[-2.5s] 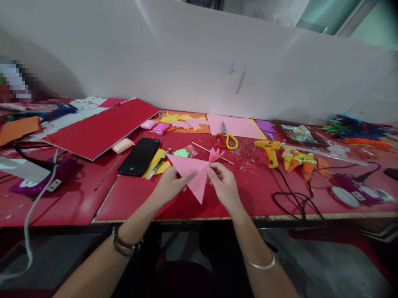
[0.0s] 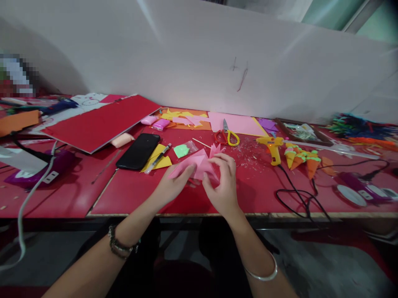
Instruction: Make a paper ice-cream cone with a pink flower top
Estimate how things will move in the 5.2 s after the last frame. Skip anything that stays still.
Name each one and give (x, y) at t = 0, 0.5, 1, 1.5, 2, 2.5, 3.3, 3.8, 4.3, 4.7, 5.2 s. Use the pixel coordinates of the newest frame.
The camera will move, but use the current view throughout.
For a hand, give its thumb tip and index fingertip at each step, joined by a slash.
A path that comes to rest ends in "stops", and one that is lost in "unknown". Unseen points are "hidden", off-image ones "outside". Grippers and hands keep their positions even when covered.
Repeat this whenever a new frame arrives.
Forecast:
pink folded paper triangle: (197, 166) (211, 175) (213, 190) (209, 187) (207, 187) (207, 188) (208, 188) (204, 188) (207, 187) stops
left hand: (196, 164)/(198, 173) (206, 187)/(211, 160) (206, 206)/(214, 199) (199, 196)/(195, 199) (198, 191)/(189, 199) (195, 189)/(189, 195) (192, 199)/(206, 184) (187, 202)/(206, 182) (187, 201)/(207, 182) (188, 202)/(206, 182) (187, 200)/(210, 188)
right hand: (209, 174)/(208, 161) (220, 178)/(219, 179) (228, 203)/(219, 200) (223, 190)/(225, 197) (221, 187)/(228, 196) (221, 186)/(227, 194) (220, 184)/(226, 191) (216, 192)/(213, 187) (204, 214)/(198, 202) (231, 210)/(224, 196) (241, 208)/(236, 191)

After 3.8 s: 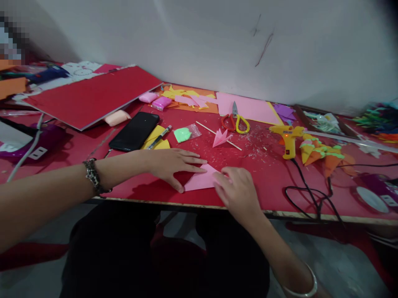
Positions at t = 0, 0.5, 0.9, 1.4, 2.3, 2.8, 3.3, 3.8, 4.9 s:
pink folded paper triangle: (204, 178) (207, 177) (208, 178) (210, 178) (206, 178) (199, 177) (204, 183) (218, 175) (206, 167)
left hand: (183, 191)/(207, 171) (184, 190)/(207, 171) (184, 191)/(207, 171) (184, 189)/(210, 178) (158, 193)/(185, 190) (192, 195)/(195, 169) (202, 187)/(197, 185) (211, 159)/(204, 163) (176, 145)/(177, 149)
right hand: (216, 183)/(213, 177) (201, 206)/(195, 191) (231, 203)/(225, 188) (242, 202)/(239, 184) (221, 202)/(215, 189) (203, 186)/(199, 173) (213, 186)/(209, 186) (231, 164)/(228, 167) (231, 157)/(228, 165)

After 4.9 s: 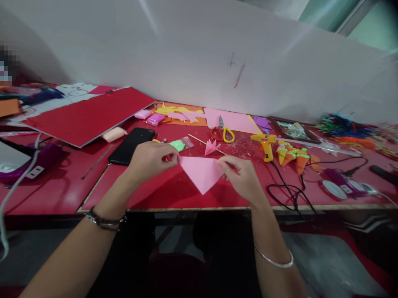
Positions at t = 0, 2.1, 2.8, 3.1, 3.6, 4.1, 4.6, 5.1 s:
pink folded paper triangle: (202, 172) (200, 152) (197, 153) (197, 153) (197, 151) (197, 153) (196, 157) (191, 162)
right hand: (221, 162)/(219, 169) (216, 160)/(214, 165) (201, 165)/(198, 164) (202, 163)/(198, 164) (201, 162)/(196, 163) (196, 165)/(192, 164) (193, 170)/(189, 167) (191, 172)/(186, 165)

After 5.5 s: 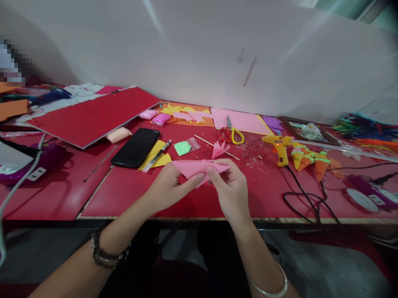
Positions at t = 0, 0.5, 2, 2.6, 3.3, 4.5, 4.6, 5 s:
pink folded paper triangle: (198, 170) (198, 170) (202, 166) (203, 174) (197, 165) (208, 172) stops
left hand: (201, 176)/(207, 174) (200, 171)/(202, 181) (199, 172)/(183, 185) (199, 175)/(190, 188) (190, 161)/(180, 181) (197, 172)/(190, 192) (200, 175)/(190, 190) (201, 172)/(194, 189)
right hand: (210, 168)/(210, 164) (209, 169)/(208, 162) (214, 168)/(210, 169) (206, 171)/(200, 187) (197, 179)/(206, 155) (207, 171)/(205, 173) (208, 171)/(207, 171) (210, 169)/(214, 157)

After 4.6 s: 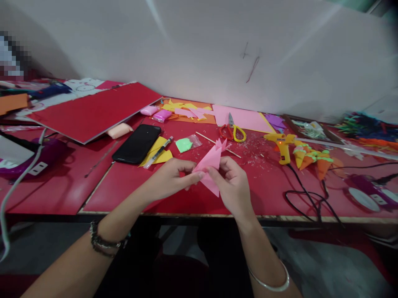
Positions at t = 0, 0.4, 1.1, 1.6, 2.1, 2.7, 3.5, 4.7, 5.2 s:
pink folded paper triangle: (210, 167) (209, 167) (207, 166) (211, 160) (213, 160) (215, 168) (211, 178) (209, 162) (215, 162)
left hand: (203, 171)/(192, 186) (203, 168)/(196, 185) (197, 158)/(194, 179) (199, 163)/(199, 179) (205, 170)/(200, 184) (206, 176)/(201, 188) (211, 182)/(198, 195) (209, 173)/(201, 185) (208, 175)/(203, 192)
right hand: (210, 168)/(209, 167) (212, 166)/(217, 154) (218, 170)/(201, 161) (209, 170)/(204, 170) (211, 166)/(218, 155) (211, 166)/(208, 164) (216, 165)/(216, 182) (214, 166)/(214, 184) (221, 163)/(218, 182)

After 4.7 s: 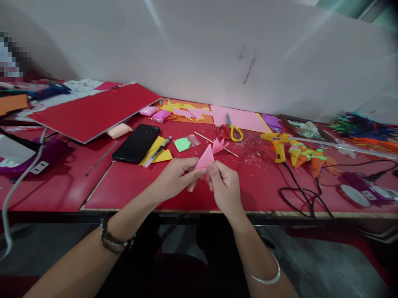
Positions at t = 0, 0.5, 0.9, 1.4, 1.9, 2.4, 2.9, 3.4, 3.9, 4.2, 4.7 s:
pink folded paper triangle: (206, 160) (212, 159) (209, 160) (197, 168) (197, 168) (194, 177) (205, 168) (202, 160) (190, 151) (193, 153) (191, 133)
thin wooden skewer: (216, 144) (216, 144) (216, 144) (216, 144) (216, 144) (216, 144) (216, 144) (216, 144) (216, 144) (221, 140) (218, 132)
left hand: (206, 170)/(198, 182) (205, 172)/(201, 189) (201, 175)/(195, 194) (201, 160)/(193, 172) (198, 160)/(190, 171) (196, 157)/(192, 170) (194, 154)/(189, 172) (204, 163)/(203, 164) (193, 150)/(185, 158) (197, 155)/(189, 161) (191, 138)/(189, 141)
right hand: (211, 164)/(210, 181) (217, 160)/(215, 179) (214, 162)/(212, 181) (202, 169)/(204, 185) (197, 172)/(201, 187) (194, 177)/(198, 192) (211, 162)/(209, 177) (209, 162)/(208, 175) (232, 152)/(232, 146) (235, 151)/(234, 150) (240, 138)/(235, 135)

